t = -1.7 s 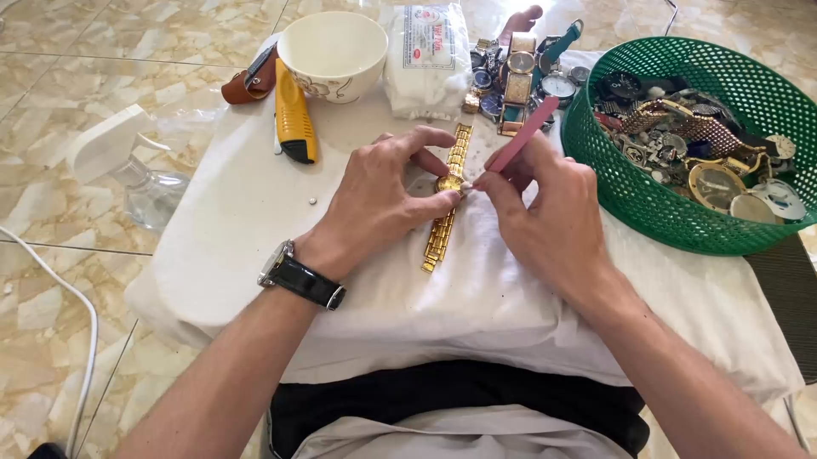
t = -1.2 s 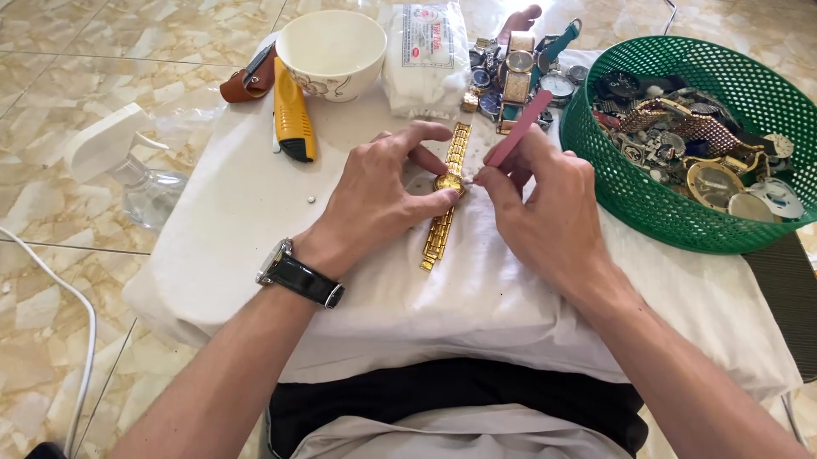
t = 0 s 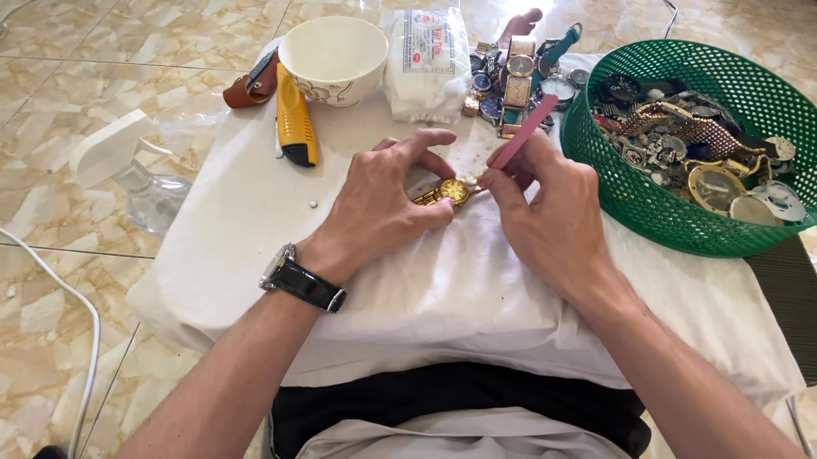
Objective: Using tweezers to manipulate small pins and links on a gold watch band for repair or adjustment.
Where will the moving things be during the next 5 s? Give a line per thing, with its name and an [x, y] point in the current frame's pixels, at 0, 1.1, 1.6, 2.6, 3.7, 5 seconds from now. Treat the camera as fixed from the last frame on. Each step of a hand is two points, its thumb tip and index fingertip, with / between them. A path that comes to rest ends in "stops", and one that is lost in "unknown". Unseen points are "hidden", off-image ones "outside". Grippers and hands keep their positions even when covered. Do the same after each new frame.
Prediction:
pink tweezers: [517, 140] [519, 138] [532, 133] [548, 152] [533, 144] [522, 229]
left hand: [447, 204]/[458, 138] [452, 203]/[450, 158] [469, 194]/[468, 176] [433, 174]/[443, 161] [439, 171]/[449, 153] [435, 173]/[449, 153]
right hand: [490, 174]/[497, 168] [488, 179]/[498, 172] [479, 173]/[492, 158] [510, 157]/[503, 147] [603, 116]/[503, 114] [577, 153]/[590, 194]

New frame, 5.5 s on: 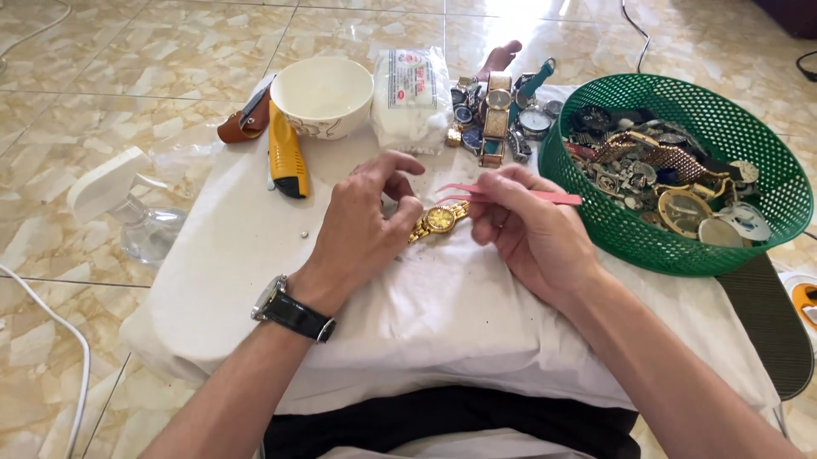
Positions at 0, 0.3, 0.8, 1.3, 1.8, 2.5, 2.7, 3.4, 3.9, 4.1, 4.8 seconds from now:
small white cotton wad: [424, 200] [422, 193] [421, 190] [428, 198] [429, 197] [431, 202] [440, 201] [448, 212] [450, 215] [449, 214] [455, 211]
left hand: [407, 201]/[423, 174] [413, 198]/[427, 170] [414, 194]/[418, 163] [421, 201]/[427, 168] [420, 200]/[429, 167] [426, 201]/[431, 170] [428, 205]/[431, 169] [444, 239]/[438, 179] stops
right hand: [487, 177]/[478, 184] [471, 192]/[482, 182] [463, 190]/[484, 182] [468, 184]/[487, 182] [469, 185]/[488, 183] [467, 186]/[487, 187] [475, 180]/[497, 184] [468, 196]/[482, 195] [471, 202]/[486, 201] stops

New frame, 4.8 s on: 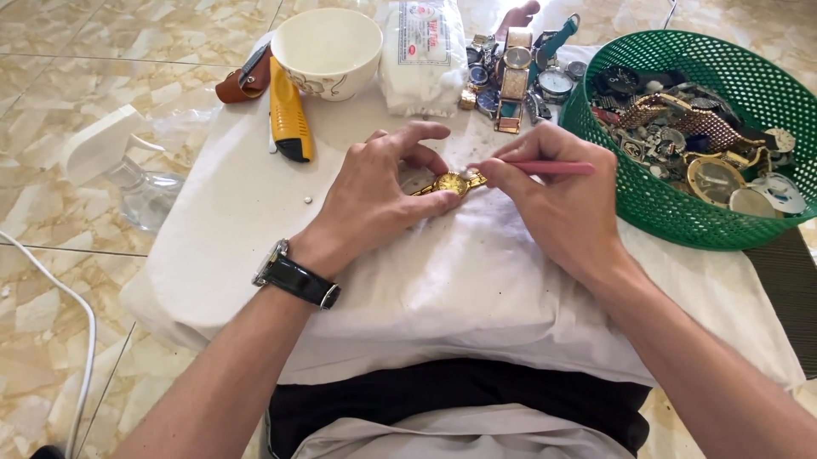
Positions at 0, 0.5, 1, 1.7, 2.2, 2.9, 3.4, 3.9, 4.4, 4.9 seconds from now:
pink tweezers: [531, 167] [528, 168] [535, 163] [539, 158] [529, 159] [533, 157] [536, 157] [527, 158] [514, 164] [518, 171]
small white cotton wad: [468, 173] [461, 174] [461, 169] [463, 176] [456, 173] [459, 175] [461, 174] [451, 176] [438, 181] [441, 187]
right hand: [481, 164]/[502, 162] [480, 163]/[502, 166] [481, 163]/[499, 165] [487, 159]/[505, 162] [472, 163]/[497, 164] [475, 165]/[493, 164] [479, 163]/[500, 163] [471, 164]/[490, 163] [464, 169]/[484, 169] [469, 176]/[492, 176]

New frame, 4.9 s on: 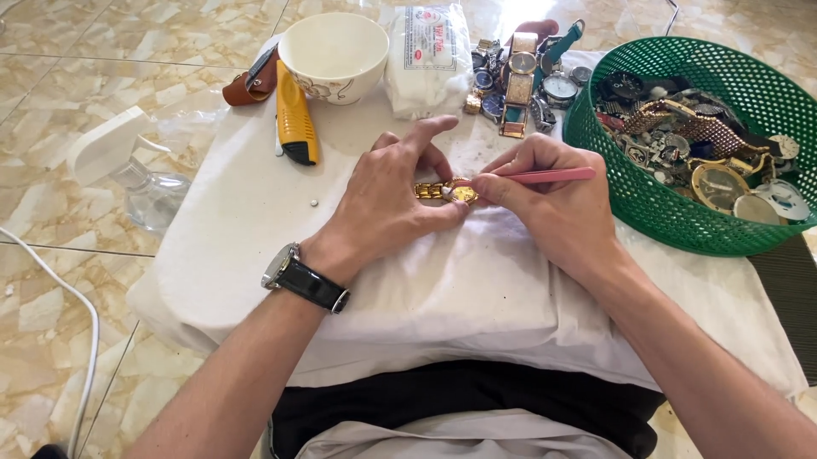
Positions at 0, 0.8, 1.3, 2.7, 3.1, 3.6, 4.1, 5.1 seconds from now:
pink tweezers: [525, 177] [518, 179] [522, 174] [537, 167] [543, 169] [551, 174] [559, 169] [546, 169]
small white cotton wad: [447, 191] [445, 186] [451, 181] [464, 178] [471, 180] [473, 188] [482, 179] [473, 178]
left hand: [462, 213]/[456, 124] [461, 211]/[453, 111] [460, 211]/[449, 116] [461, 206]/[455, 136] [461, 205]/[456, 144] [460, 205]/[457, 147] stops
right hand: [475, 181]/[498, 181] [465, 181]/[486, 177] [475, 173]/[495, 173] [488, 167]/[502, 168] [495, 168]/[510, 170] [499, 172]/[516, 175] [505, 164]/[525, 170] [496, 165]/[515, 171]

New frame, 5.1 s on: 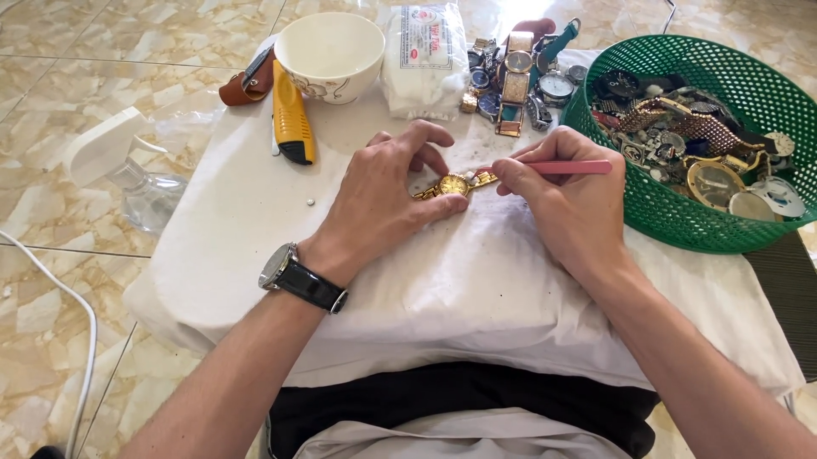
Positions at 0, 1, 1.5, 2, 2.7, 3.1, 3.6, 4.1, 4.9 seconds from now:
left hand: [462, 209]/[453, 150] [467, 206]/[476, 142] [466, 205]/[473, 141] [460, 207]/[451, 148] [467, 206]/[452, 152] stops

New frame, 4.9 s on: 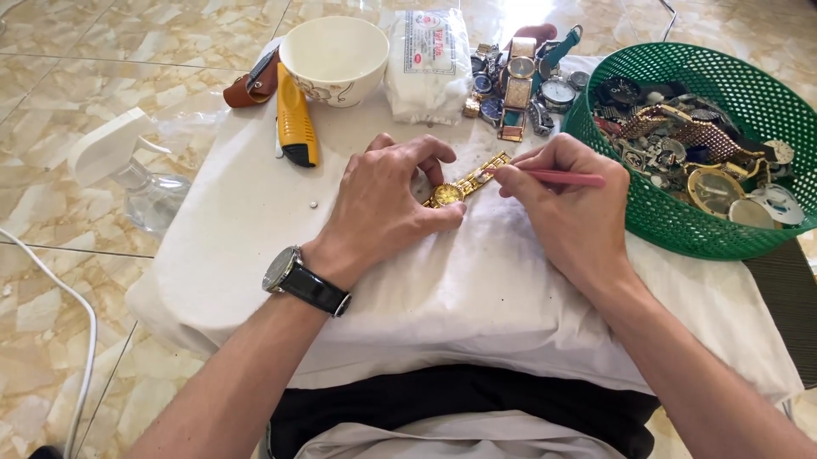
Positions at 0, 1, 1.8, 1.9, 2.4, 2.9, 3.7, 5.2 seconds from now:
pink tweezers: [545, 176] [550, 176] [555, 171] [551, 174] [539, 173] [543, 168] [542, 171] [570, 160]
small white cotton wad: [483, 176] [485, 175] [487, 173] [470, 182] [458, 179] [461, 177] hidden [506, 160]
left hand: [463, 210]/[453, 161] [460, 212]/[452, 164] [464, 207]/[454, 160] [461, 195]/[454, 149] [462, 195]/[459, 141] [458, 186]/[462, 138] [464, 177]/[471, 140] [462, 206]/[464, 157]
right hand: [492, 171]/[510, 178] [493, 170]/[514, 178] [504, 168]/[522, 169] [493, 171]/[515, 173] [487, 167]/[510, 175] [494, 161]/[515, 169] [491, 164]/[517, 169] [525, 151]/[544, 161]

